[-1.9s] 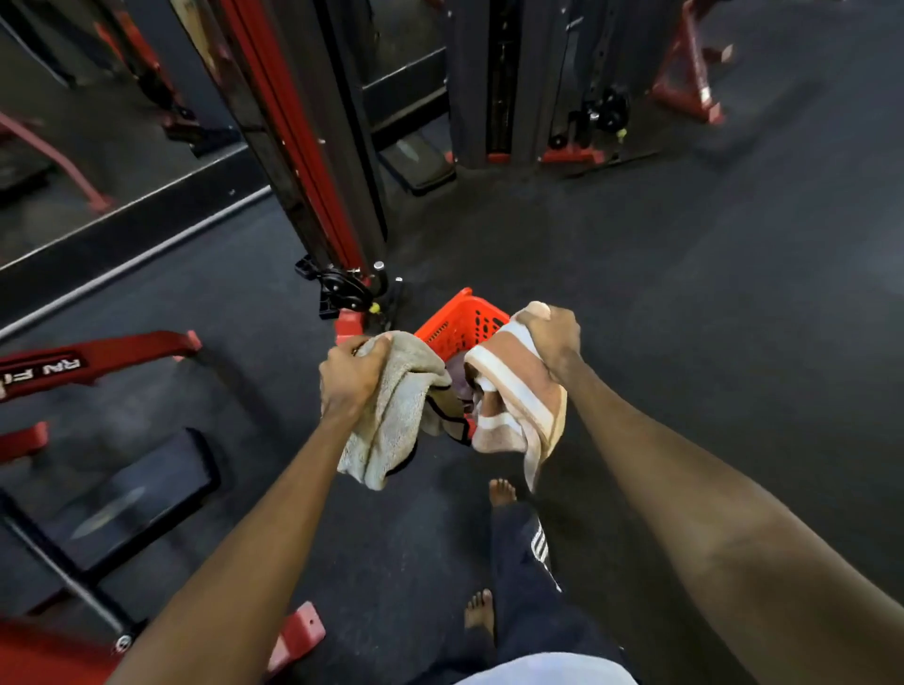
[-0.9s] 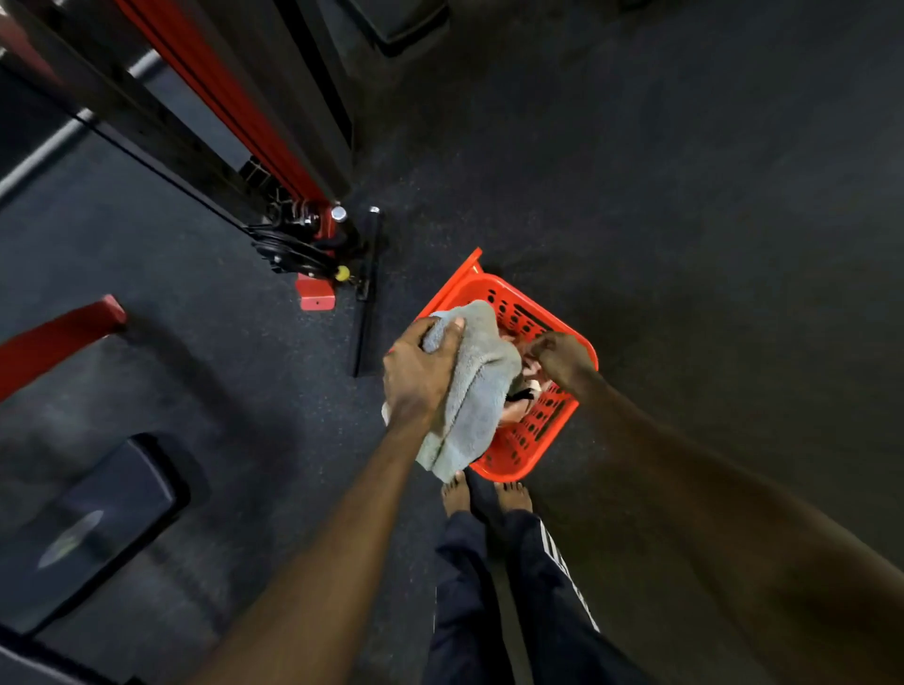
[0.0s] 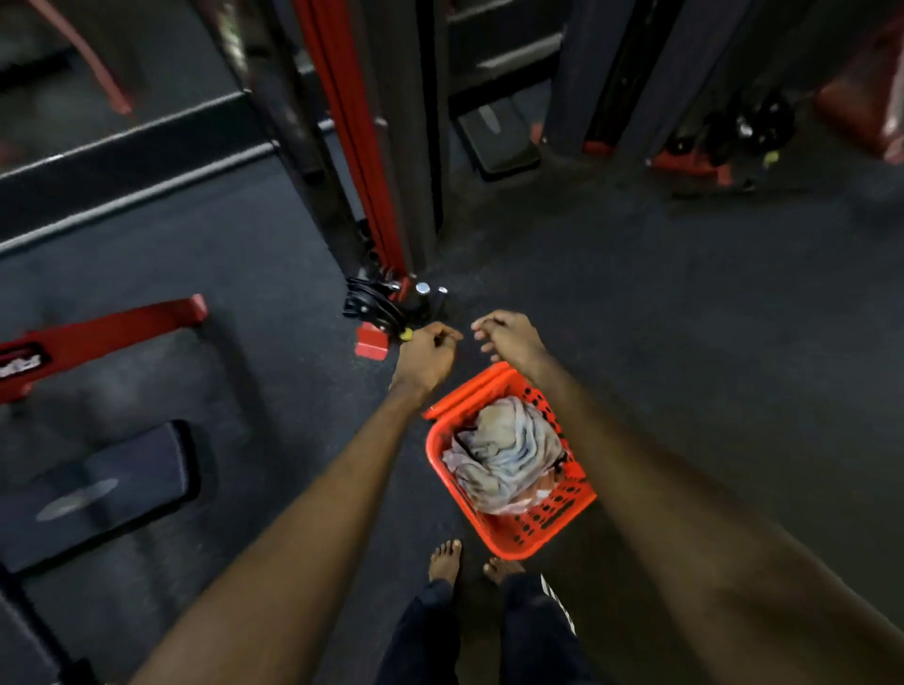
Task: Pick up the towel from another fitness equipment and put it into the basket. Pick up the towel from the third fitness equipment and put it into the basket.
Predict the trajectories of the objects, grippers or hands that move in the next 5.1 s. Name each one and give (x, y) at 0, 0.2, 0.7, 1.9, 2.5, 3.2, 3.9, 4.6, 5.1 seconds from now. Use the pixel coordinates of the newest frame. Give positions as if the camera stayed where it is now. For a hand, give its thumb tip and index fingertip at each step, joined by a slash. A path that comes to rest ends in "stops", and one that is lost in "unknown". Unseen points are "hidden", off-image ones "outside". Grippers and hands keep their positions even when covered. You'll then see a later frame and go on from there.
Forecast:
left hand: (447, 344)/(461, 343) (371, 347)/(392, 343) outside outside outside outside outside outside outside
right hand: (488, 330)/(474, 334) (423, 318)/(407, 325) (93, 475)/(75, 509) outside outside outside outside outside outside

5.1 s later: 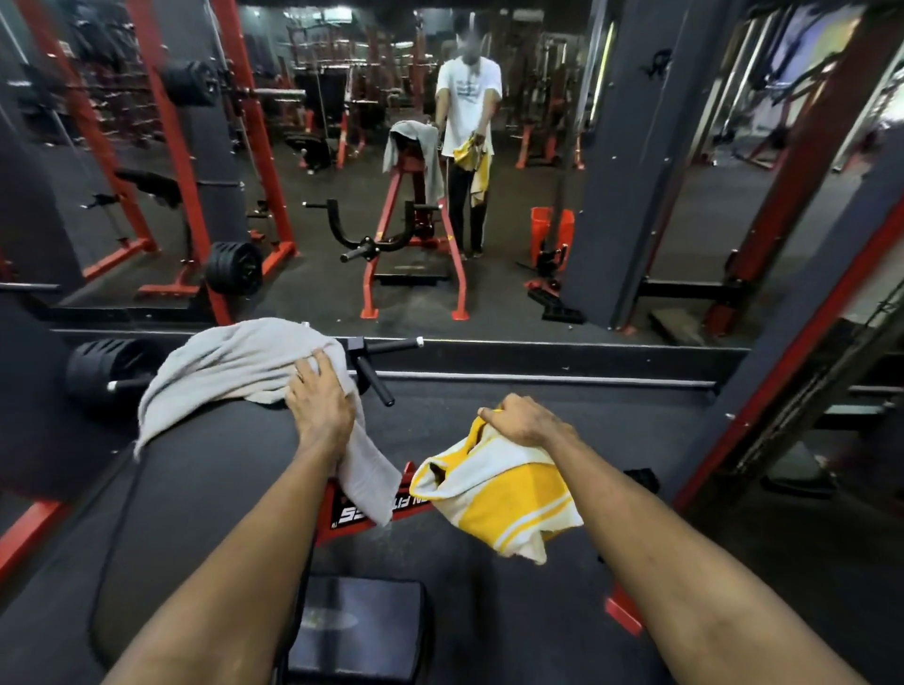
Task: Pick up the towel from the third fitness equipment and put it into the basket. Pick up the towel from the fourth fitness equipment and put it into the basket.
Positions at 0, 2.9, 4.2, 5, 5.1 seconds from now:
yellow and white striped towel: (497, 490) outside outside hidden hidden
light grey towel: (268, 374) outside outside hidden hidden
left hand: (346, 395)/(326, 365) outside unknown
right hand: (484, 411)/(505, 428) outside unknown

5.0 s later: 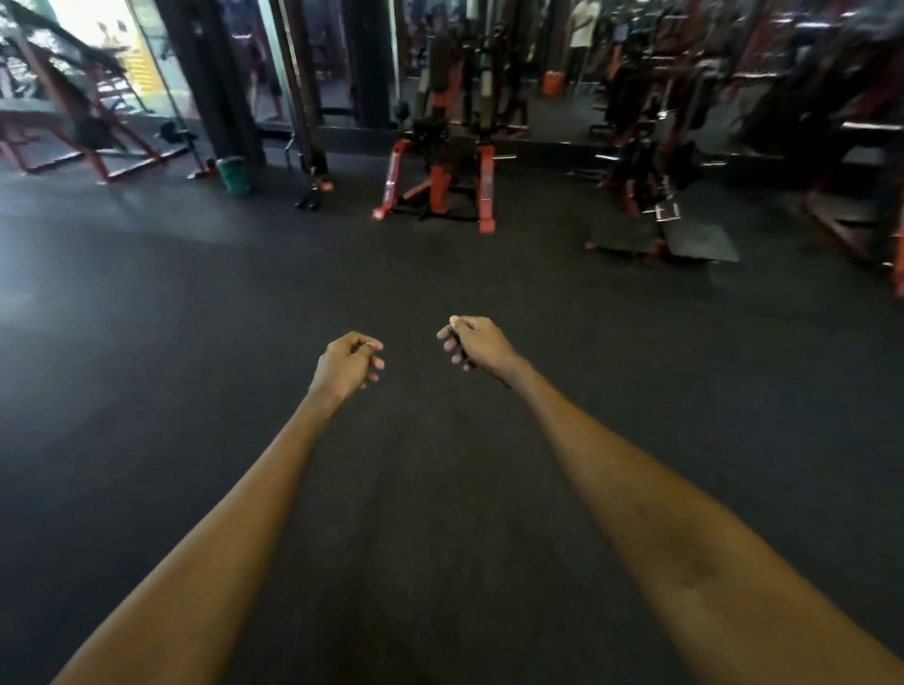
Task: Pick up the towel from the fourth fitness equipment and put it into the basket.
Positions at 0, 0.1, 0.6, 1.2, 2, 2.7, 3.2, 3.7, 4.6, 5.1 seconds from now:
left hand: (373, 343)/(387, 346) (420, 320)/(433, 326) (603, 266)/(613, 275) (802, 292)/(813, 302) outside outside outside outside unknown
right hand: (463, 320)/(448, 341) (507, 312)/(492, 332) (743, 282)/(707, 304) outside outside outside outside outside unknown

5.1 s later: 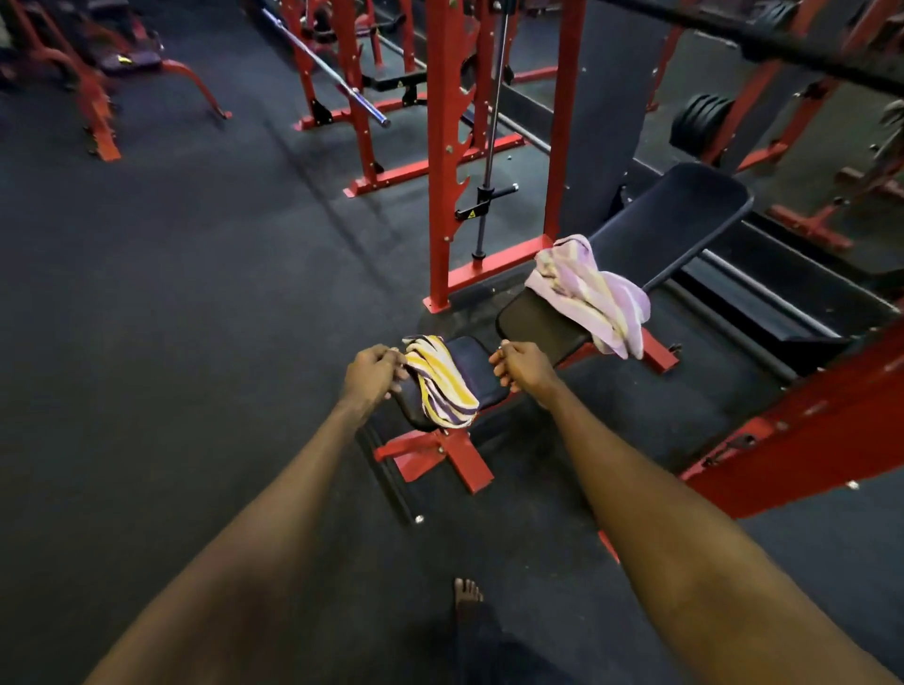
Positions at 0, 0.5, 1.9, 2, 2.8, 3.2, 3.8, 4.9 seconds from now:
yellow, purple and white striped towel: (439, 380) (439, 380) (498, 312) (535, 317) (598, 375) (605, 356) (607, 333) (707, 497)
lilac and white striped towel: (589, 294) (589, 294) (589, 294) (589, 294) (586, 290) (576, 292) (575, 315) (635, 397)
left hand: (391, 353)/(404, 367) (385, 308)/(393, 311) (494, 262)/(499, 266) (524, 256)/(527, 260) (581, 320)/(599, 279) (596, 310)/(588, 301) (593, 290)/(579, 272) (686, 377)/(680, 349)
right hand: (506, 343)/(494, 368) (456, 315)/(455, 330) (513, 310)/(523, 307) (545, 312)/(555, 308) (607, 364)/(616, 366) (614, 342)/(623, 346) (618, 314)/(630, 318) (754, 483)/(778, 488)

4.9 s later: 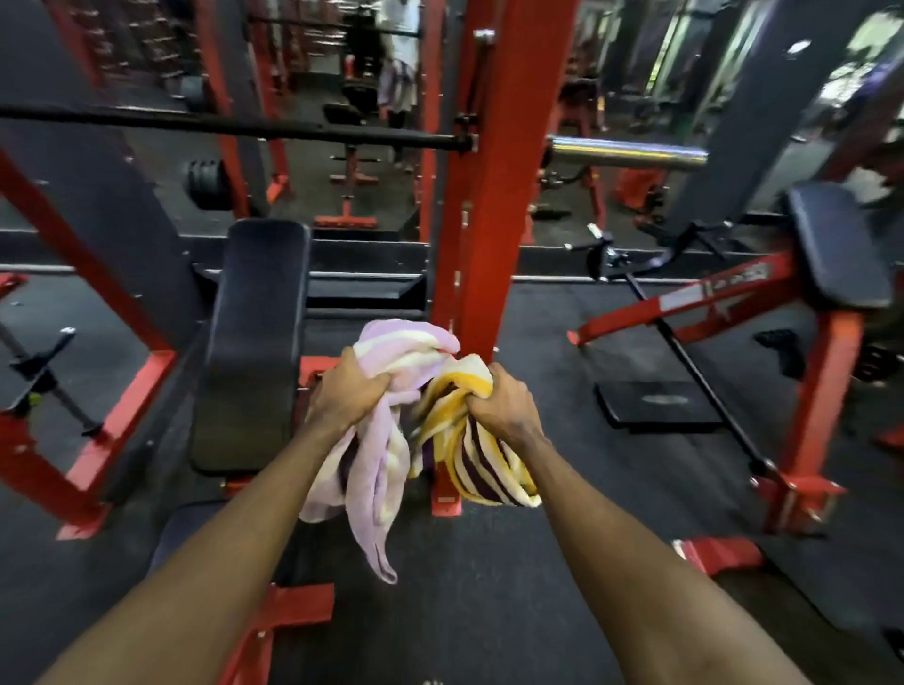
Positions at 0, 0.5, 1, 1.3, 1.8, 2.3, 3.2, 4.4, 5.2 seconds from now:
yellow, purple and white striped towel: (469, 431) (795, 559) outside outside outside outside outside outside outside
lilac and white striped towel: (379, 417) (626, 474) outside outside outside outside outside outside outside
left hand: (396, 377)/(373, 362) (674, 429)/(641, 396) outside outside outside outside outside outside outside
right hand: (478, 400)/(486, 390) (836, 514)/(843, 503) outside outside outside outside outside outside outside

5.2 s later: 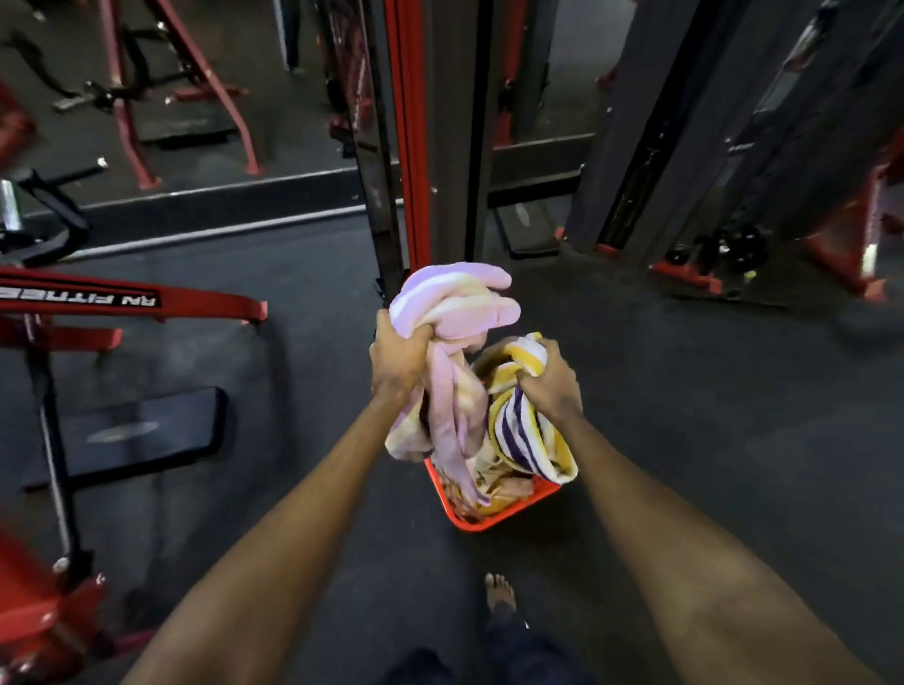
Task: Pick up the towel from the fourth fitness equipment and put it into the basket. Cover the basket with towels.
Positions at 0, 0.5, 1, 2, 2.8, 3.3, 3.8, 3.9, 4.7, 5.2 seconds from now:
yellow, purple and white striped towel: (525, 417) (502, 435) (478, 387) (478, 387) (478, 387) (478, 387) (478, 387) (478, 387) hidden hidden
lilac and white striped towel: (449, 364) (450, 386) (499, 384) (481, 473) (480, 502) (480, 502) (480, 502) (480, 502) (480, 502) hidden
orange perforated basket lid: (481, 388) (481, 388) (481, 388) (481, 388) (455, 417) (455, 415) (441, 396) (439, 397) (467, 408) (485, 476)
left hand: (424, 327)/(408, 319) (448, 363)/(440, 355) (487, 392)/(476, 378) (458, 406)/(458, 415) (452, 381)/(450, 377) unknown
right hand: (515, 375)/(533, 348) (488, 431)/(501, 420) (540, 351)/(537, 349) (503, 412)/(508, 404) (481, 387)/(478, 379) (479, 391)/(476, 382) (464, 370)/(470, 365) (456, 364)/(464, 361) (450, 315)/(467, 323) (521, 365)/(528, 372)

